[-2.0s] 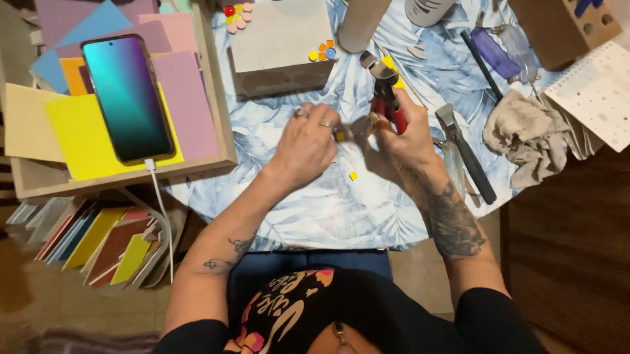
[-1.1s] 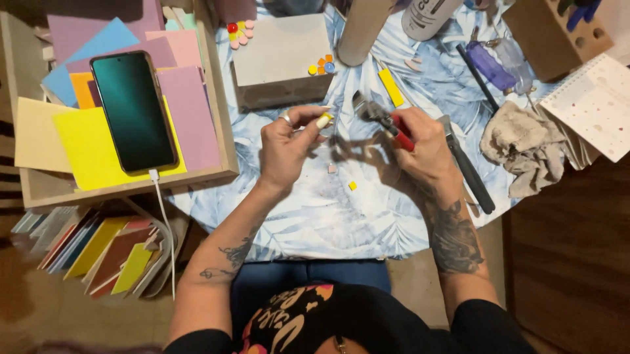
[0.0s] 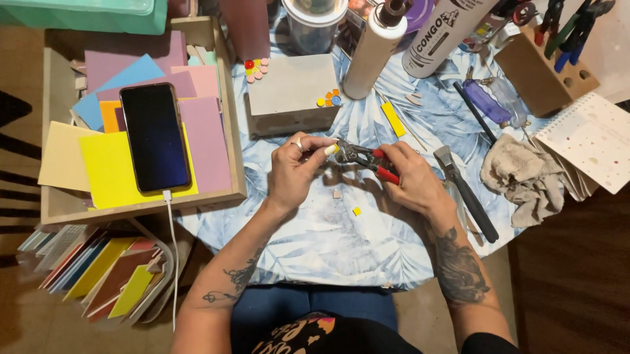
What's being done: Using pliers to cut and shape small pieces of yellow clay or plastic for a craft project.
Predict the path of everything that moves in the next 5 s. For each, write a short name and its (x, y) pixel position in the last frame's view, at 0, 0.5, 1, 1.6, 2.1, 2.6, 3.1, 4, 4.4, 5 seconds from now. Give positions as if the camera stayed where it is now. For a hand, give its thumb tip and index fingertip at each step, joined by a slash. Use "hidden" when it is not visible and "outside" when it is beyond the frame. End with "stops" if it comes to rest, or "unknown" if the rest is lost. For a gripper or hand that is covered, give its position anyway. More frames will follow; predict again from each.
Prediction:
left hand: (329, 149)/(331, 141) (331, 153)/(331, 158) (329, 151)/(332, 161) (329, 152)/(331, 165) stops

